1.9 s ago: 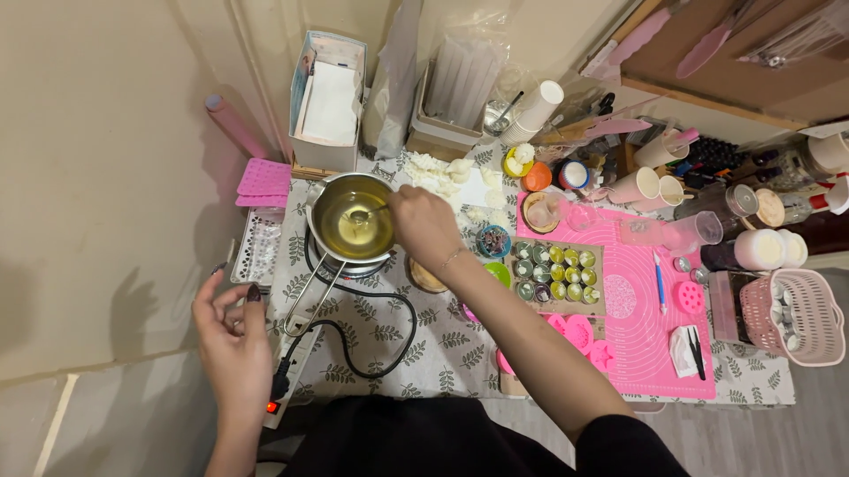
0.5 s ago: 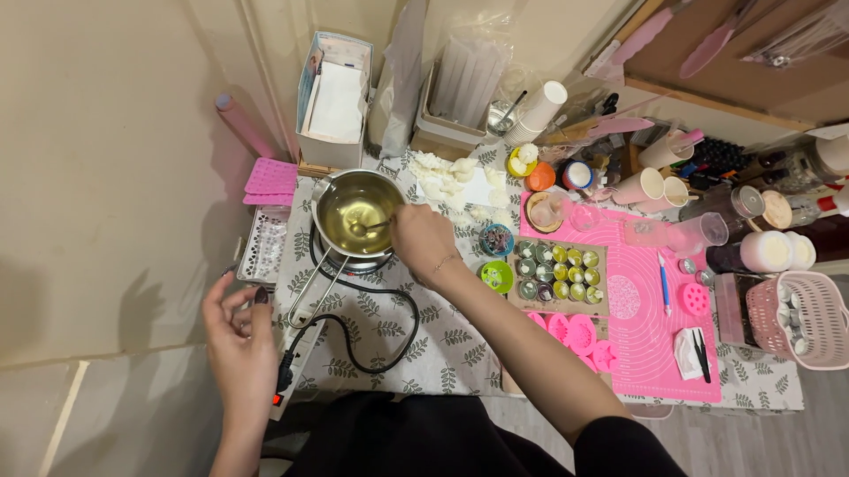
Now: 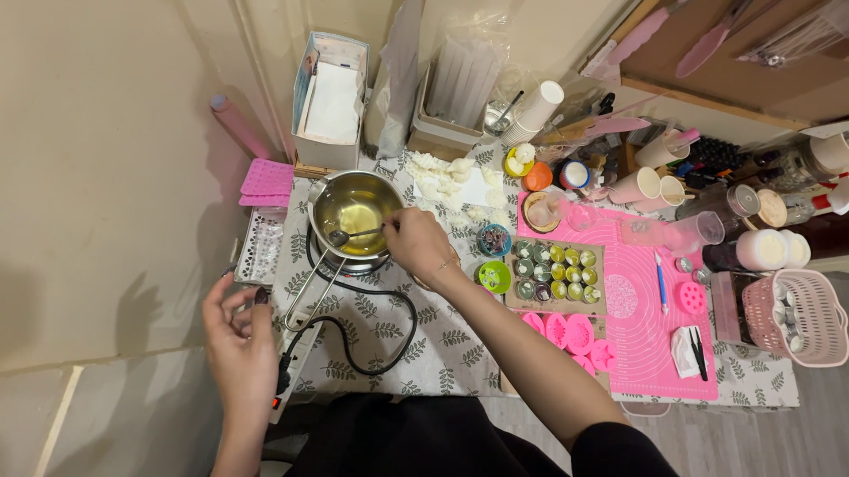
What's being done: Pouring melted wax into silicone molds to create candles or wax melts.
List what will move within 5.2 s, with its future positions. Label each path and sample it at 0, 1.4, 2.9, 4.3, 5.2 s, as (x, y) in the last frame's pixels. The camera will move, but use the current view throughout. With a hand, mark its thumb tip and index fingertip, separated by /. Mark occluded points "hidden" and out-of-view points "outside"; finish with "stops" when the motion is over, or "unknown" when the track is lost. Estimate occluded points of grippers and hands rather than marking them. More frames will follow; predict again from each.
steel melting pot with wire handle: (357, 219) (357, 219) (364, 222) (367, 225) (372, 228)
small metal spoon: (363, 233) (360, 228) (379, 229) (536, 273) (369, 270)
left hand: (265, 302)/(232, 277) (264, 299)/(235, 275) (323, 315)/(278, 276) (336, 318)/(299, 277) (378, 315)/(385, 321)
right hand: (387, 228)/(387, 226) (380, 227)/(380, 227) (414, 236)/(406, 244) (548, 287)/(545, 287) (390, 314)/(385, 313)

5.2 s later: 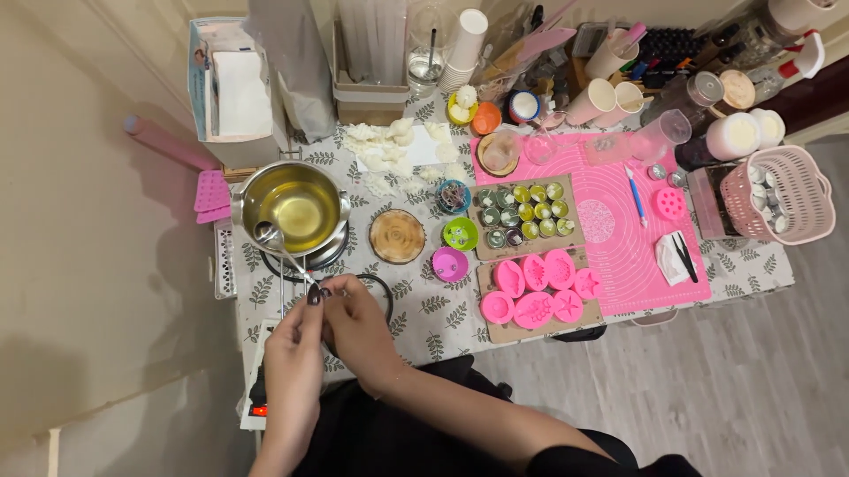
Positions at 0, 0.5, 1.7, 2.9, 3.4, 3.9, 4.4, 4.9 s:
small metal spoon: (292, 260) (268, 243) (272, 232) (259, 236) (254, 232) (255, 230) (254, 234) (330, 222)
left hand: (313, 302)/(329, 304) (278, 269)/(294, 269) (275, 257)/(289, 260) (262, 264)/(277, 268) (254, 261)/(271, 265) (258, 259)/(274, 262) (255, 262)/(271, 264) (337, 252)/(351, 251)
right hand: (328, 297)/(325, 297) (364, 282)/(356, 269) (333, 280)/(327, 267) (328, 292)/(337, 267) (330, 290)/(344, 262) (322, 292)/(339, 269) (322, 304)/(321, 281) (354, 284)/(344, 275)

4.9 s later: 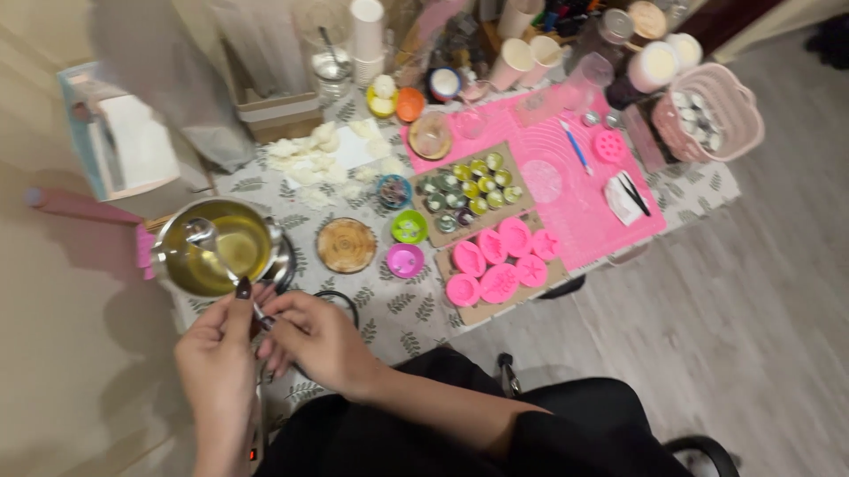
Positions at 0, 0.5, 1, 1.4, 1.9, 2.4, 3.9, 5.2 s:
steel melting pot with wire handle: (216, 249) (216, 249) (206, 260) (230, 262) (356, 275) (497, 255) (541, 248) (527, 244)
small metal spoon: (228, 270) (339, 232) (507, 220) (533, 225) (506, 209) (524, 212) (580, 213) (578, 213)
left hand: (244, 299)/(265, 292) (235, 373)/(189, 371) (257, 335)/(269, 340) (269, 323)/(273, 345) (393, 338)/(402, 356) (514, 325)/(523, 346) (550, 312)/(558, 329) (538, 312)/(547, 328)
right hand: (272, 326)/(262, 319) (378, 260)/(373, 253) (542, 240)/(531, 234) (574, 237)/(562, 237) (550, 191)/(539, 190) (548, 184)/(539, 190) (601, 194)/(596, 197) (601, 200)/(596, 202)

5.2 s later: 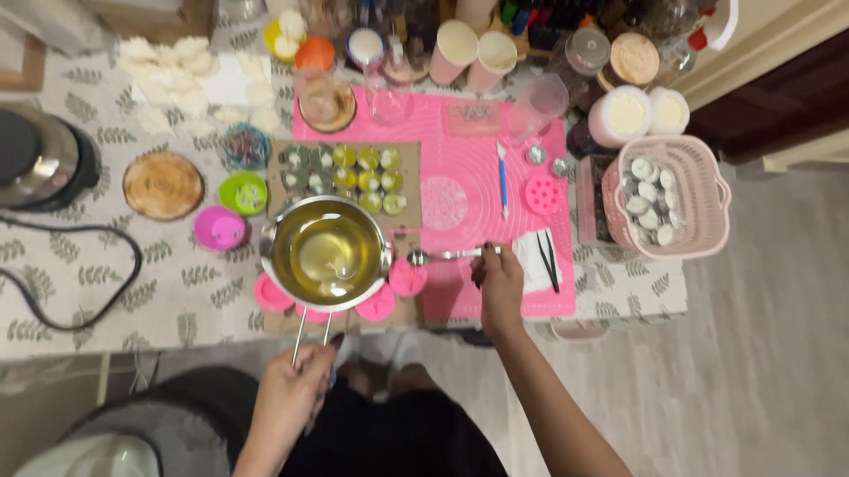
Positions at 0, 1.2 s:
steel melting pot with wire handle: (325, 254) (304, 255)
small metal spoon: (454, 254) (451, 276)
left hand: (329, 352)/(330, 376) (303, 333)/(305, 347)
right hand: (486, 250)/(479, 251) (483, 272)/(477, 271)

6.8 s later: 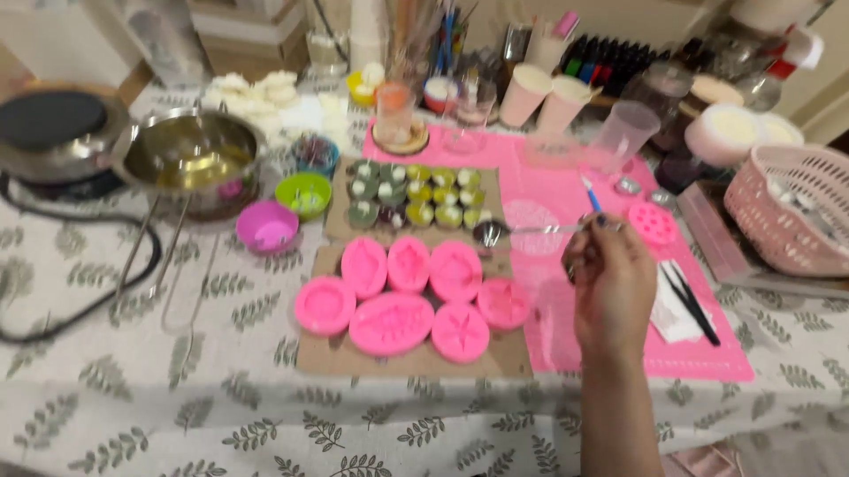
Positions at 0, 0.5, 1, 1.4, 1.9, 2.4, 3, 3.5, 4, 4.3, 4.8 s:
steel melting pot with wire handle: (190, 160) (190, 160) (190, 160) (190, 160) (190, 160) (193, 177) (193, 165) (337, 219) (422, 226) (451, 231) (448, 226)
small metal spoon: (541, 231) (530, 237) (535, 243) (518, 249) (520, 243) (530, 227) (525, 225) (472, 201) (485, 233) (499, 249) (560, 269)
right hand: (599, 224)/(586, 224) (587, 229)/(572, 232) (589, 234)/(574, 234) (575, 237)/(559, 237) (578, 230)/(562, 233) (587, 228)/(564, 229) (592, 216)/(569, 220) (546, 190)/(524, 189) (534, 207)/(518, 215) (556, 227)/(538, 235) (624, 253)/(604, 258)

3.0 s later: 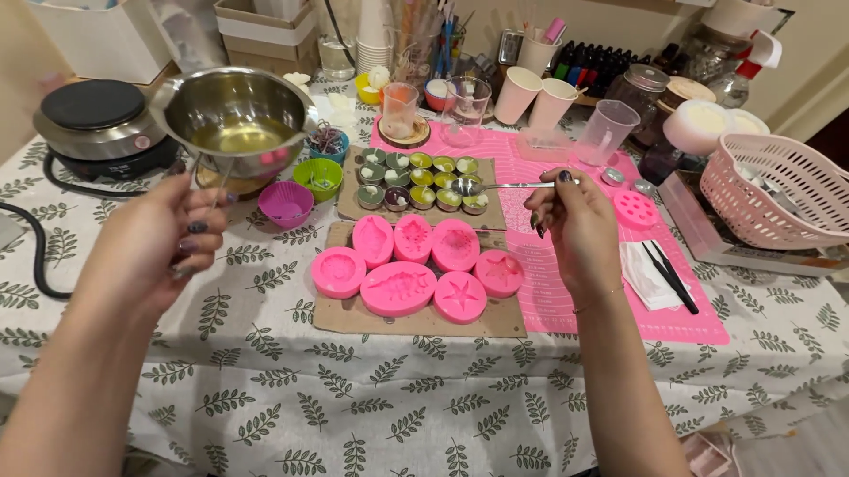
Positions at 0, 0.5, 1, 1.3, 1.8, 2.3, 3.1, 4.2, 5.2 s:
steel melting pot with wire handle: (235, 125) (353, 169) (423, 177) (447, 182) (445, 183) (442, 180) (455, 192) (447, 187) (446, 188)
small metal spoon: (509, 186) (464, 157) (476, 192) (488, 209) (541, 228) (550, 257) (520, 204) (554, 253) (558, 234)
left hand: (183, 177)/(221, 201) (290, 233)/(317, 270) (362, 234)/(379, 279) (392, 235)/(401, 291) (390, 238)/(403, 285) (384, 246)/(401, 283) (390, 258)/(403, 294) (385, 253)/(400, 287) (386, 254)/(400, 287)
right hand: (565, 176)/(546, 180) (525, 147)/(507, 147) (517, 168)/(503, 176) (536, 189)/(521, 196) (594, 212)/(577, 218) (598, 248)/(581, 251) (575, 200)/(558, 202) (605, 245)/(591, 245) (613, 234)/(596, 232)

